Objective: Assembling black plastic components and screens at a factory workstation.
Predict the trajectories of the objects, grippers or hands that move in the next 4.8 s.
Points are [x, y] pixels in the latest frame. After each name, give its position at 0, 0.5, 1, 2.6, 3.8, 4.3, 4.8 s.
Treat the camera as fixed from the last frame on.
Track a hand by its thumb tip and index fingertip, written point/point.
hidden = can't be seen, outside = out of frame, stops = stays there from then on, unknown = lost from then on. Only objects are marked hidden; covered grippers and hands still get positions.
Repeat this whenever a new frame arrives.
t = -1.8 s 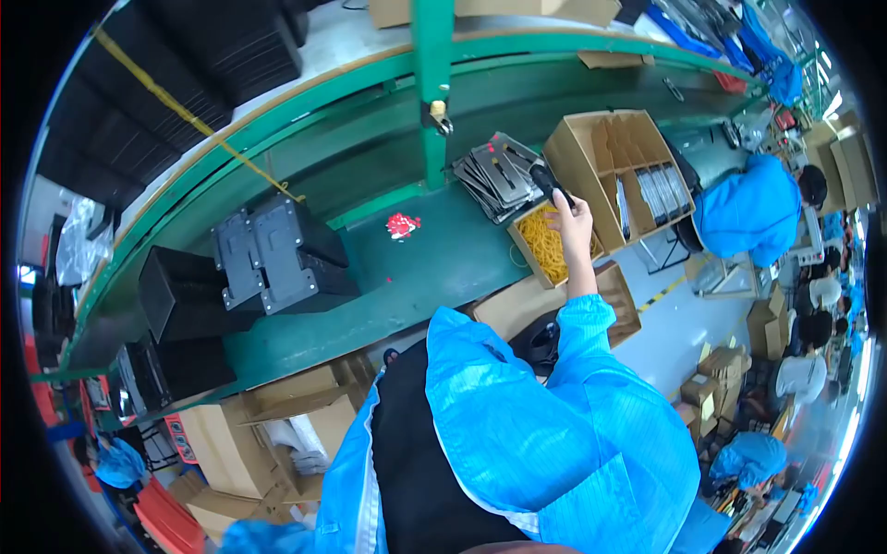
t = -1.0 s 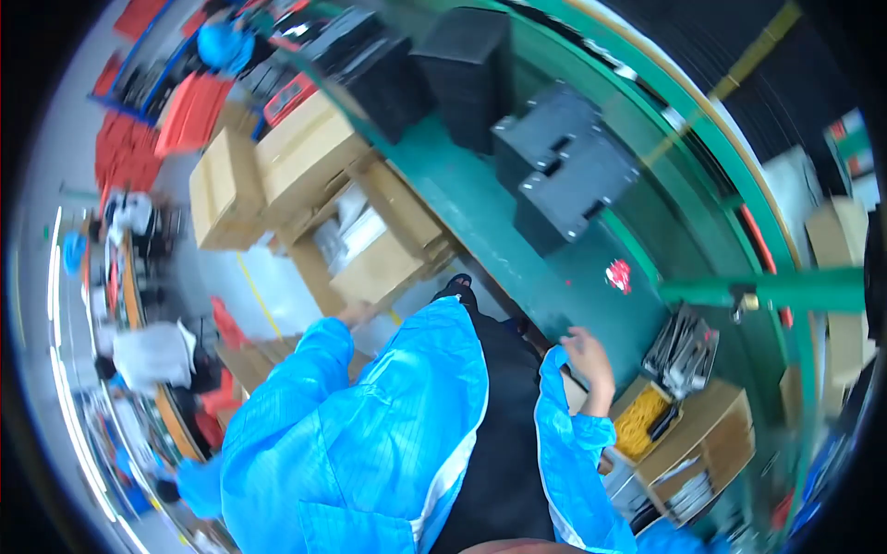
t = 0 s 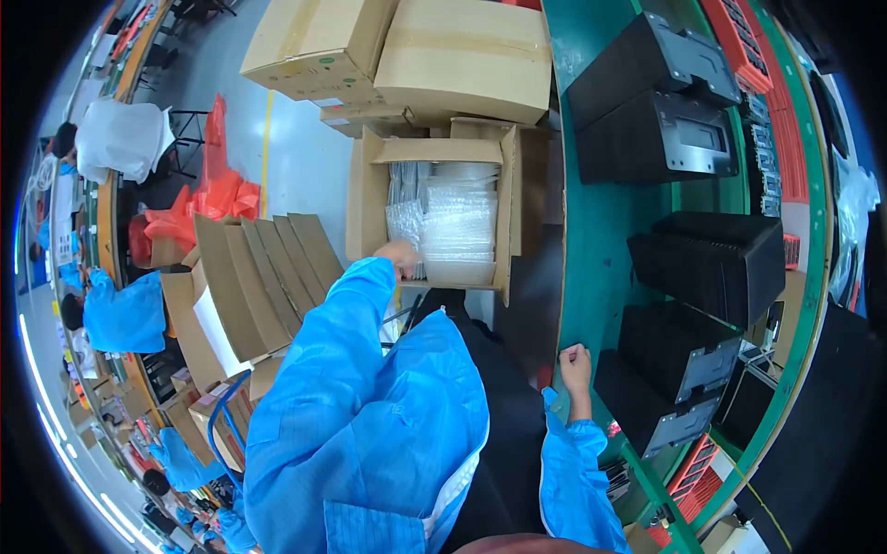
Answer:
bundle of bubble wrap sleeves: [403, 224] [410, 189] [416, 161] [690, 460] [657, 419] [670, 453] [629, 405]
stack of small screens: hidden hidden hidden [659, 405] [628, 377] [650, 413] [616, 377]
left hand: [421, 243]/[409, 252] [434, 161]/[415, 150] [450, 155]/[424, 137] [666, 375]/[663, 372] [646, 354]/[651, 344] [658, 378]/[653, 371] [641, 370]/[635, 358]
right hand: [564, 352]/[566, 355] [564, 333]/[569, 339] [569, 327]/[574, 332] [643, 457]/[646, 454] [647, 451]/[652, 447] [629, 463]/[623, 464] [587, 512]/[589, 512]

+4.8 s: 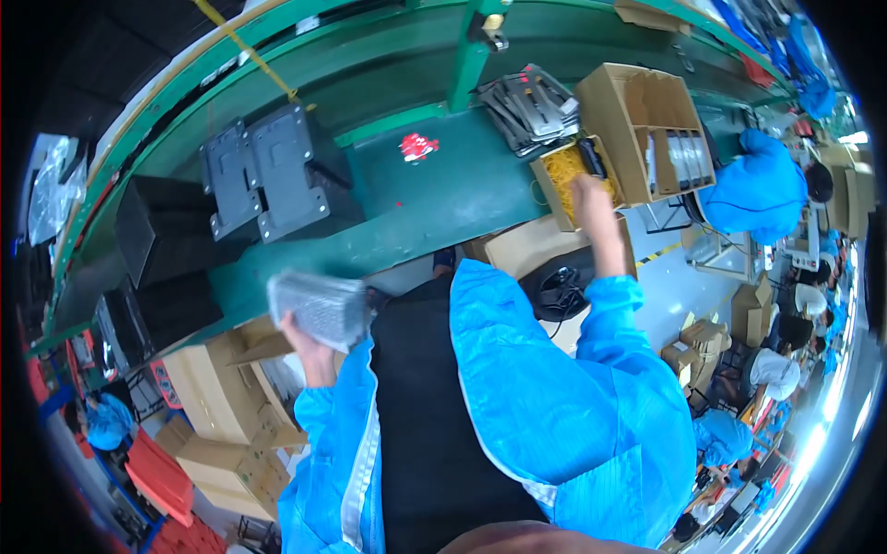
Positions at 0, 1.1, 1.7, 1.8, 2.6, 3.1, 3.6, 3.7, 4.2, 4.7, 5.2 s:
bundle of bubble wrap sleeves: [319, 307] [497, 161] [552, 129] [531, 134] [487, 158] [464, 160] [479, 142] [480, 127] [582, 100] [522, 230] [526, 209]
stack of small screens: [319, 307] [453, 187] [467, 175] [468, 170] [459, 187] hidden hidden hidden hidden [432, 258] [485, 192]
left hand: [288, 307]/[300, 286] [448, 216]/[443, 174] [474, 223]/[433, 147] [477, 225]/[427, 149] [474, 244]/[447, 176] [449, 237]/[439, 210] [443, 227]/[437, 212] [444, 220]/[438, 205] [455, 176]/[448, 162] [442, 240]/[436, 232] [449, 163]/[459, 171]
right hand: [570, 190]/[572, 185] [461, 210]/[471, 154] [472, 222]/[488, 137] [473, 226]/[484, 140] [463, 242]/[470, 144] [456, 211]/[447, 174] [461, 201]/[450, 158] [462, 193]/[452, 149] [539, 131]/[502, 116] [489, 234]/[474, 226] [515, 199]/[505, 198]

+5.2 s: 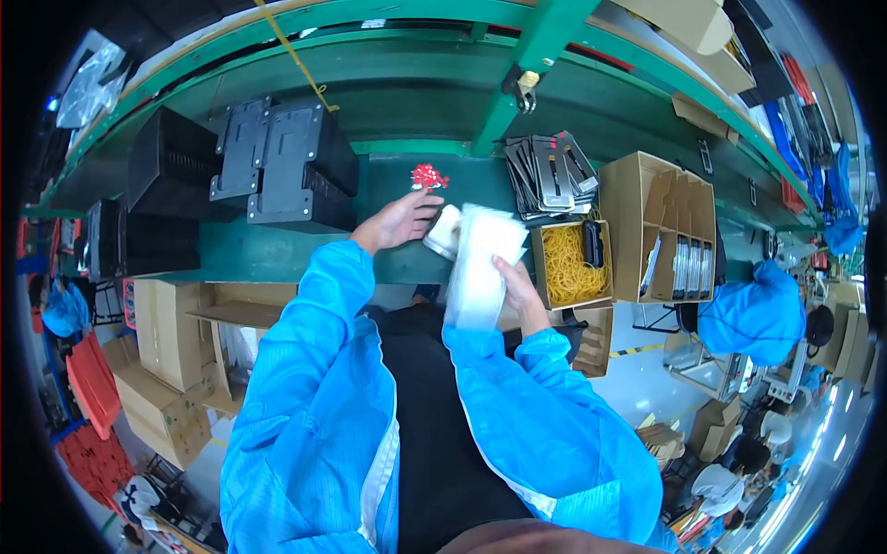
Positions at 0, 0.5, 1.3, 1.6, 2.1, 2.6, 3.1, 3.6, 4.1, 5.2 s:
bundle of bubble wrap sleeves: [482, 270] [485, 268] [251, 402] [240, 367] stops
black frame plate with cutout: hidden hidden [133, 239] [133, 239] [133, 239] [133, 239] [133, 239] [131, 250] [158, 261] [127, 264]
stack of notched black plates: [152, 241] [152, 241] [152, 241] [152, 241] [152, 241] [152, 241] [152, 241] [141, 252] [167, 266] [139, 266]
left hand: [433, 201]/[443, 211] [452, 290]/[442, 257] [257, 425]/[243, 417] [238, 387]/[223, 380] [249, 385]/[227, 382] [260, 384]/[273, 375] [180, 329]/[176, 332] [150, 269]/[125, 294] [170, 292]/[142, 308] [107, 282]/[103, 293]
right hand: [488, 256]/[481, 251] [486, 269]/[486, 261] [357, 298]/[361, 296] [353, 287]/[357, 288] [349, 286]/[351, 287] [344, 281]/[348, 281] [355, 282]/[358, 285] [332, 273]/[340, 274] [181, 303]/[185, 302] [115, 285]/[127, 286]

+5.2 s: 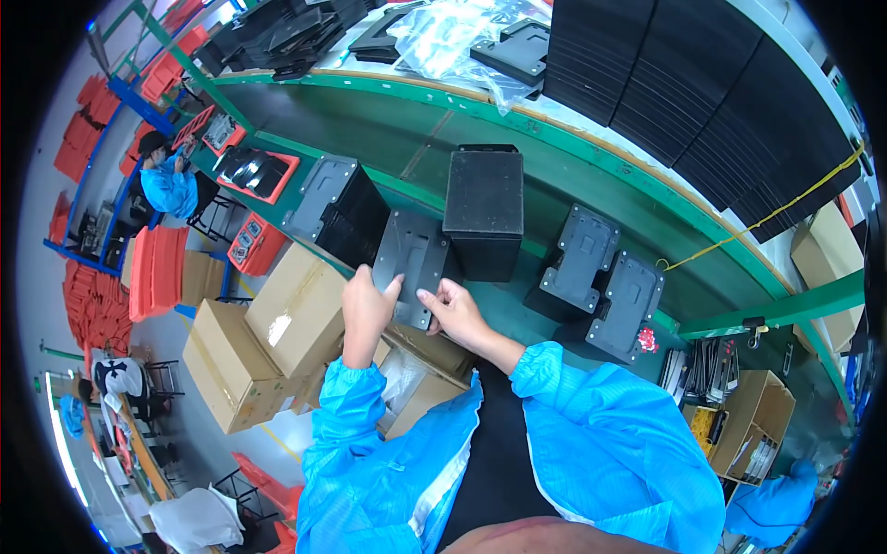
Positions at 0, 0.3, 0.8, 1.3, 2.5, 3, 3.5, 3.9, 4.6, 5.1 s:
black frame plate with cutout: [410, 266] [362, 216] [512, 36] hidden hidden hidden hidden [535, 43] stops
stack of notched black plates: [414, 274] [419, 276] [429, 278] [429, 278] [464, 319] stops
stack of notched black plates: [337, 208] [337, 208] [337, 208] [337, 208] [338, 218] [344, 234] stops
tall stack of rectangular black covers: [484, 208] [484, 208] [484, 208] [484, 208] [484, 208] [484, 208] [484, 208] [503, 211] [460, 206] [467, 213]
left hand: [397, 275]/[376, 278] [363, 233]/[336, 221] [520, 28]/[490, 25] [356, 190]/[359, 184] [345, 256]/[306, 229] [380, 277]/[356, 274] [459, 205]/[445, 191] [479, 209]/[474, 214] [471, 214]/[465, 239] [324, 215]/[298, 211]
right hand: [419, 291]/[432, 303] [439, 306]/[435, 312] [519, 347]/[508, 353] [496, 354]/[492, 350] [495, 361]/[497, 331] [505, 362]/[507, 332] [535, 176]/[520, 190] [520, 161]/[496, 184] [455, 171]/[440, 162] [481, 234]/[482, 250]

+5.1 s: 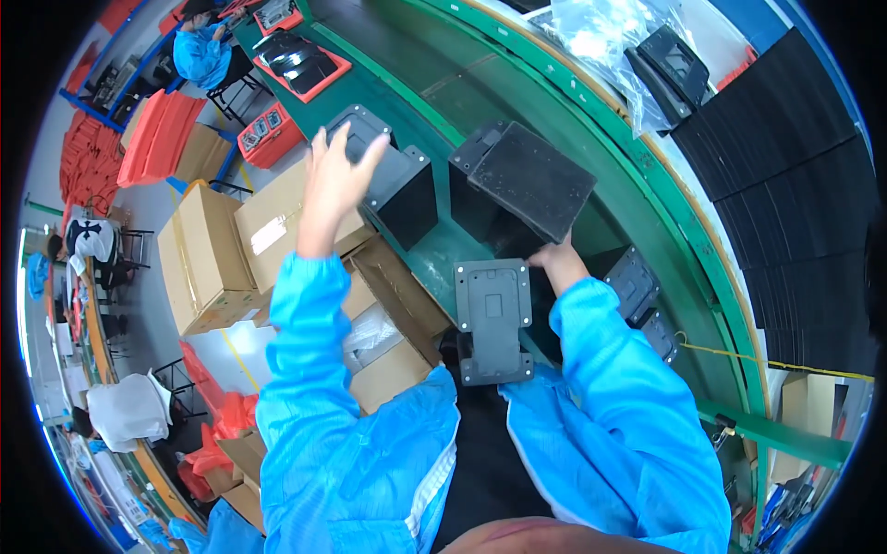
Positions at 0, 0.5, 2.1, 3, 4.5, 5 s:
black frame plate with cutout: [675, 65] [675, 65] [675, 65] [671, 51] [497, 186] [408, 291]
stack of notched black plates: [388, 169] [388, 167] [379, 154] [423, 155] [520, 252] [520, 252]
tall stack of rectangular black covers: [523, 187] [532, 200] [366, 50] stops
small bunch of notched black plates: [660, 82] [660, 82] [660, 82] [662, 60] [680, 300] [676, 354]
left hand: [375, 142]/[341, 124] [370, 117]/[340, 110] [359, 107]/[330, 104] [444, 110]/[448, 84] [524, 231]/[527, 187] [408, 311]/[419, 283]
right hand: [536, 220]/[526, 233] [512, 266]/[500, 252] [409, 112]/[419, 122] [661, 77]/[671, 66] [669, 395]/[673, 406] [659, 398]/[665, 395]

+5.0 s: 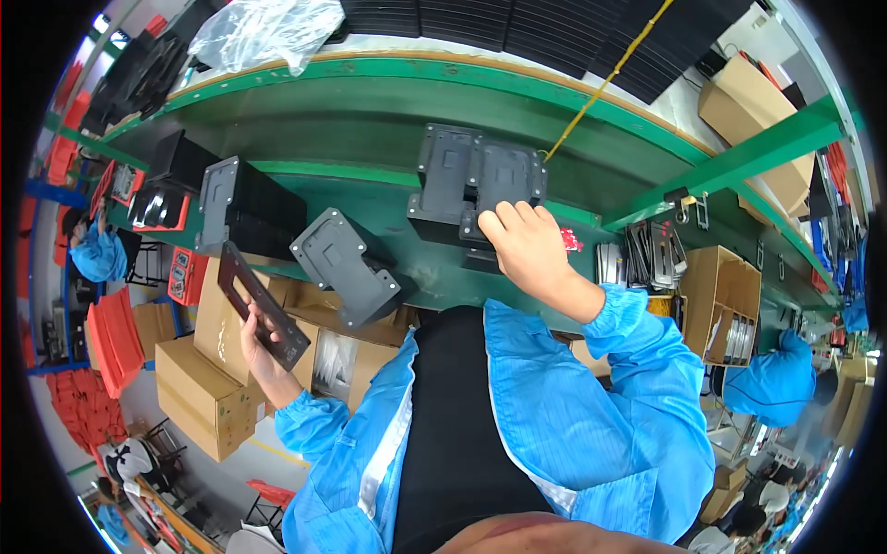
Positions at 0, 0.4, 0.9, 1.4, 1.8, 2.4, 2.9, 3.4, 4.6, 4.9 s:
black frame plate with cutout: [262, 305] [267, 302] [239, 356] [335, 287] [454, 252] [245, 54] [308, 25] [308, 25] hidden hidden
small bunch of notched black plates: [504, 187] [490, 180] [450, 167] [461, 178] stops
left hand: [248, 315]/[246, 293] [250, 317]/[248, 296] [231, 371]/[224, 352] [314, 301]/[312, 283] [333, 309]/[336, 288] [217, 87]/[225, 102] [233, 69]/[231, 64] [404, 421]/[396, 417] [520, 458]/[520, 452] [516, 444]/[511, 441]
right hand: [502, 238]/[494, 231] [492, 238]/[483, 223] [429, 221]/[431, 203] [398, 310]/[396, 297] [465, 285]/[460, 279] [496, 284]/[475, 286] [549, 309]/[534, 313] [483, 367]/[465, 363] [503, 349]/[484, 353] [497, 343]/[492, 349]

